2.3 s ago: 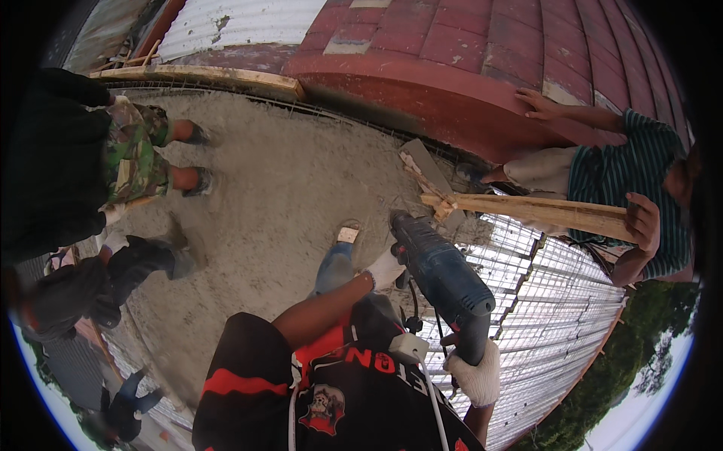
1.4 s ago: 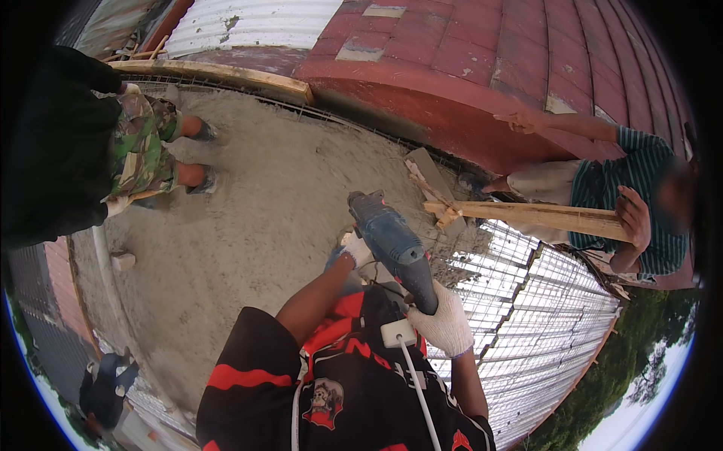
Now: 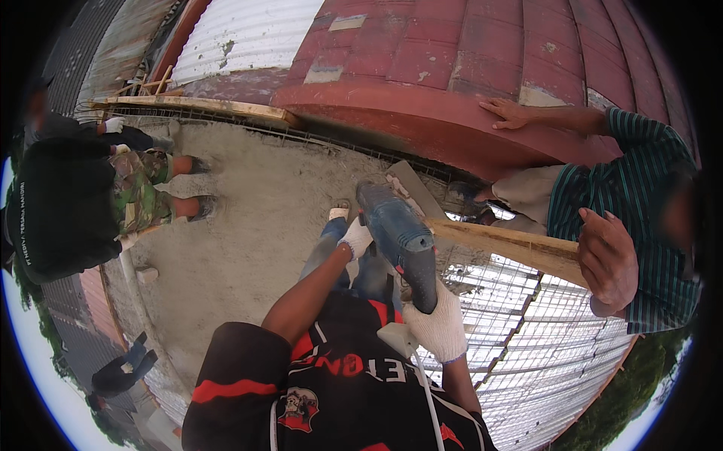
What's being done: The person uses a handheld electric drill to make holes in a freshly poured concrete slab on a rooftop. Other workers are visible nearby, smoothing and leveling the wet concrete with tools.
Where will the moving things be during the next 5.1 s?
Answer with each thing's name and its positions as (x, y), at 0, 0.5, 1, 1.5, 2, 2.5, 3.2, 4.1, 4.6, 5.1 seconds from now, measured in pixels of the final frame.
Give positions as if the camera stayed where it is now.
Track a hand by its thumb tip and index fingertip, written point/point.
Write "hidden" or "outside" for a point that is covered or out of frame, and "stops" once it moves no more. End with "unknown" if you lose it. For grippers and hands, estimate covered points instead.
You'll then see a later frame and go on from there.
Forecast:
blue electric drill: (399, 235) (406, 241) (421, 249) (368, 196) (357, 193) (371, 213) (315, 207) (321, 167) (326, 163) (346, 155)
left hand: (373, 232)/(381, 225) (379, 235)/(384, 229) (379, 241)/(378, 236) (353, 203)/(361, 198) (352, 201)/(358, 193) (349, 222)/(366, 209) (336, 223)/(345, 212) (346, 176)/(351, 175) (352, 169)/(357, 170) (353, 165)/(359, 167)
right hand: (411, 305)/(411, 293) (420, 310)/(421, 295) (428, 338)/(425, 320) (353, 248)/(365, 234) (329, 251)/(341, 236) (349, 304)/(357, 284) (303, 276)/(322, 239) (295, 222)/(315, 205) (307, 191)/(321, 186) (332, 177)/(340, 175)

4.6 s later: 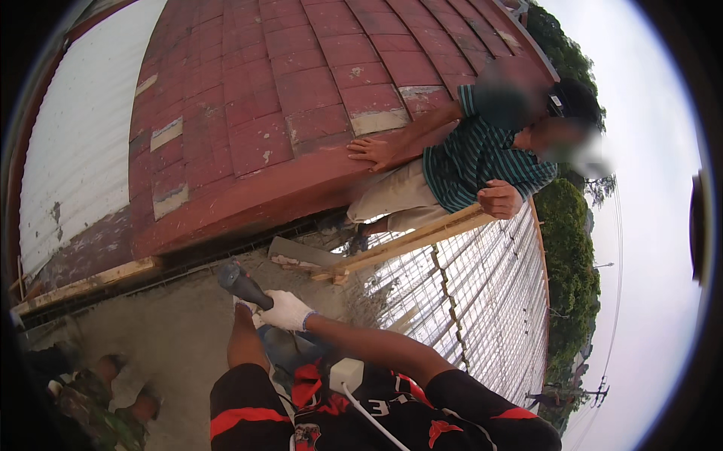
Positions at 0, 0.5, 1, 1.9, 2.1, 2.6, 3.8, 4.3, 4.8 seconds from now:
blue electric drill: (241, 283) (244, 265) (252, 241) (267, 265) (270, 261) (259, 267) (270, 259) (271, 262) (280, 256)
left hand: (255, 274)/(256, 272) (248, 269)/(251, 268) (248, 257)/(243, 259) (259, 281)/(258, 281) (259, 279)/(259, 279) (251, 274)/(253, 271) (256, 275)/(256, 276) (254, 272)/(253, 275) (263, 268)/(258, 278)
right hand: (264, 314)/(265, 302) (265, 289)/(266, 283) (261, 263)/(264, 264) (276, 283)/(278, 282) (281, 277)/(283, 278) (279, 276)/(281, 275) (285, 270)/(287, 272) (285, 270)/(286, 272) (293, 250)/(287, 260)

